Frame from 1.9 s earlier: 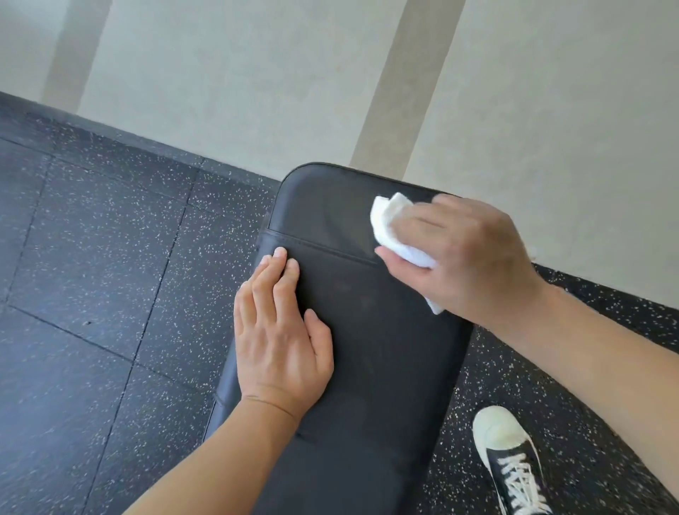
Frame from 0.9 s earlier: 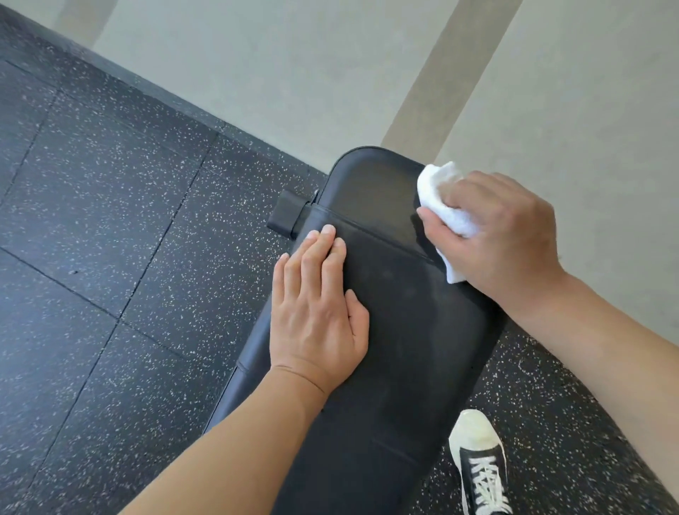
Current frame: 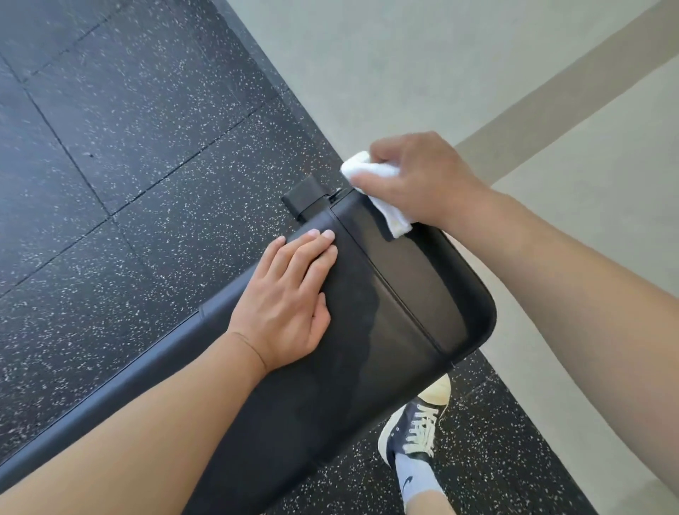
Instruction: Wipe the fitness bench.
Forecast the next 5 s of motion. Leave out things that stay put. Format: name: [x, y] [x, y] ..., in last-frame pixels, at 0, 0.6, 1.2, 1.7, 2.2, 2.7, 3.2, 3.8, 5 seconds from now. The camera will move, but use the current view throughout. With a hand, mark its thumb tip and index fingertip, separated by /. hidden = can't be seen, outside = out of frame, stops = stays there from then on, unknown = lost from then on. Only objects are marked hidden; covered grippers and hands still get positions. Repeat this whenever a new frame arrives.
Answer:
white cloth wipe: [378, 187] [340, 196] [394, 175] [468, 250] [400, 179] [482, 280] [497, 309] [498, 322] [379, 189]
right hand: [359, 170]/[398, 178] [327, 186]/[340, 185] [379, 158]/[406, 179] [457, 226]/[480, 256] [385, 159]/[412, 178] [482, 259]/[500, 292] [503, 280]/[506, 317] [510, 309]/[506, 329] [339, 159]/[344, 154]

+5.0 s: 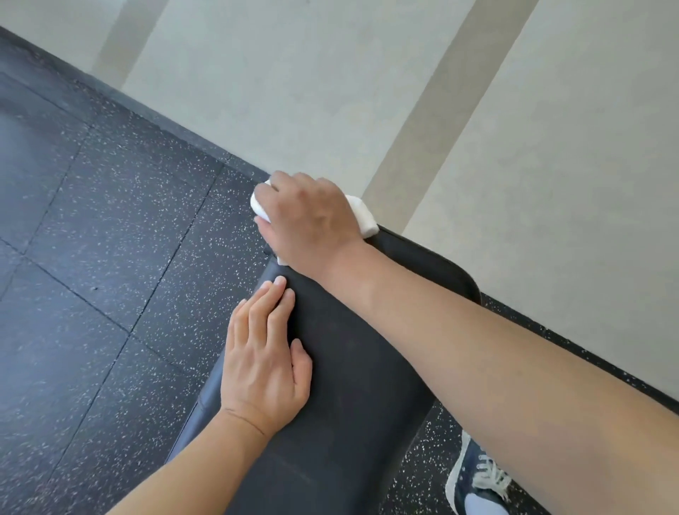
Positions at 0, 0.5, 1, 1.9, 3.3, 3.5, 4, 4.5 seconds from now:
white cloth wipe: [310, 217] [412, 313] [323, 250] [286, 302] [377, 347] [281, 384] [275, 404] outside
left hand: [292, 338]/[285, 290] [293, 338]/[285, 291] [294, 337]/[288, 291] [217, 445]/[195, 398] [216, 444]/[194, 401] [216, 445]/[194, 401] [179, 474]/[182, 449] outside
right hand: [257, 209]/[262, 201] [401, 310]/[413, 309] [267, 242]/[293, 229] [249, 299]/[270, 293] [359, 333]/[377, 334] [252, 374]/[268, 376] [252, 387]/[270, 397] outside

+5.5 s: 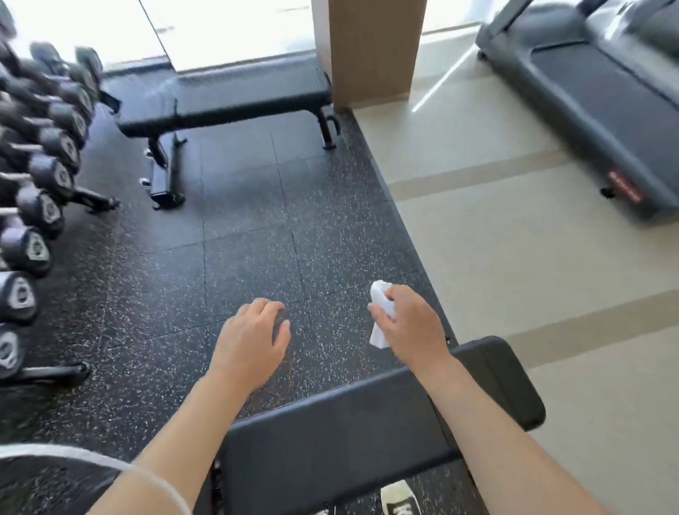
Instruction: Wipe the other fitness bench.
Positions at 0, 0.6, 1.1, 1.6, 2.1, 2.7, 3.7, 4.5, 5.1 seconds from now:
white cloth wipe: [382, 310] [419, 160] [351, 130] outside hidden hidden hidden hidden hidden
left hand: [285, 319]/[281, 305] [199, 182]/[173, 147] outside unknown
right hand: [374, 304]/[384, 300] [399, 143]/[419, 132] [312, 96]/[353, 93] outside/[4, 223] unknown

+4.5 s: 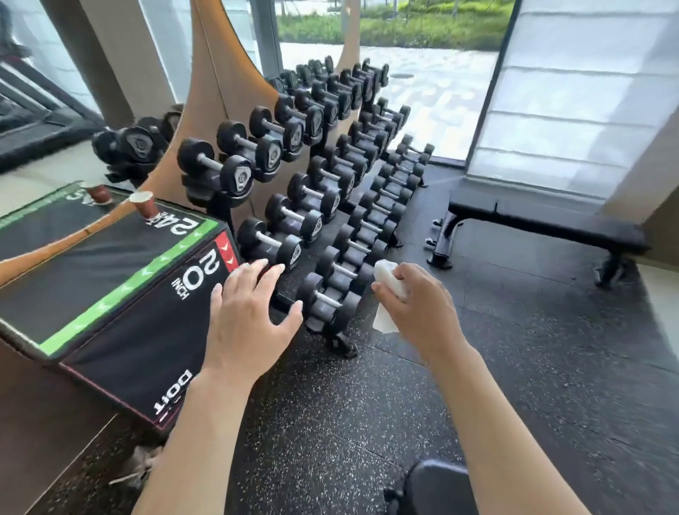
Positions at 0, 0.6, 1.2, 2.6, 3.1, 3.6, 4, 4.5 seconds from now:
white cloth wipe: [388, 292] [329, 253] [413, 209] [513, 142] [539, 129] [587, 109] [569, 106] [538, 97]
left hand: [297, 302]/[279, 269] [262, 254]/[257, 225] [363, 201]/[361, 181] [485, 133]/[488, 128] [506, 123]/[507, 121] [545, 108]/[543, 105] [536, 104]/[533, 96] [512, 97]/[508, 89]
right hand: [379, 284]/[394, 290] [320, 247]/[336, 250] [405, 205]/[416, 204] [513, 133]/[515, 141] [540, 119]/[541, 129] [587, 101]/[589, 107] [569, 98]/[569, 107] [537, 91]/[539, 98]

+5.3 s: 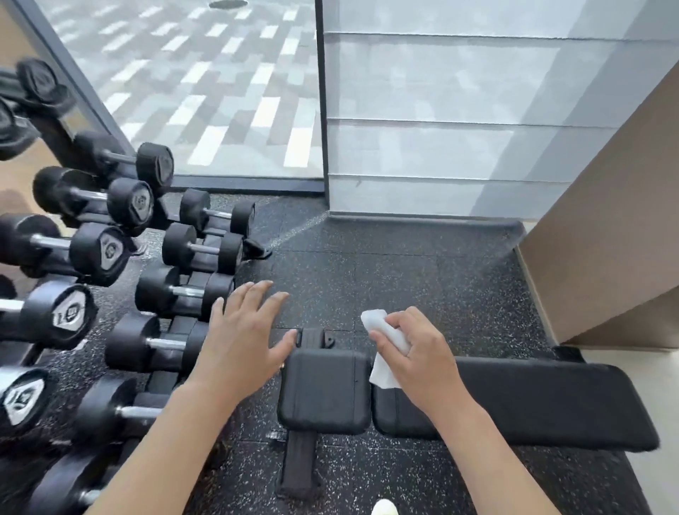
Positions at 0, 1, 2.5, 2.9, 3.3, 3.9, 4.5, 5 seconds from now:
white cloth wipe: [384, 344] [297, 367] [298, 376] [345, 358] [304, 361] [311, 362] [335, 374] [337, 404]
left hand: [294, 330]/[283, 293] [284, 394]/[280, 375] [282, 391]/[278, 372] [291, 376]/[285, 360] [291, 377]/[286, 360] [290, 377]/[286, 360] [289, 378]/[285, 360] [285, 399]/[285, 377]
right hand: [375, 332]/[383, 333] [295, 363]/[298, 369] [291, 374]/[298, 373] [342, 355]/[348, 356] [295, 356]/[299, 356] [303, 357]/[308, 356] [326, 370]/[331, 371] [332, 401]/[337, 398]

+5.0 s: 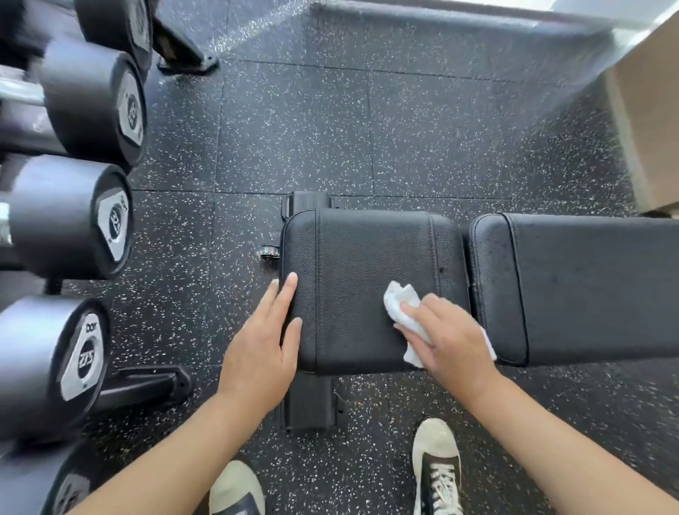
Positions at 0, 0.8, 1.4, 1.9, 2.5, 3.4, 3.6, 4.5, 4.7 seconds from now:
white cloth wipe: [414, 322] [351, 314] [432, 345] [442, 216] [449, 257] [408, 218] [352, 211] [360, 206] [405, 215]
left hand: [296, 320]/[290, 273] [291, 349]/[281, 300] [366, 268]/[365, 229] [366, 271]/[364, 232] [363, 271]/[361, 232] [360, 278]/[361, 234] stops
right hand: [401, 317]/[409, 309] [347, 308]/[343, 289] [425, 347]/[428, 332] [434, 191]/[440, 197] [440, 241]/[447, 239] [390, 206]/[405, 214] [324, 200]/[349, 205] [319, 191]/[336, 198] [383, 198]/[405, 206]

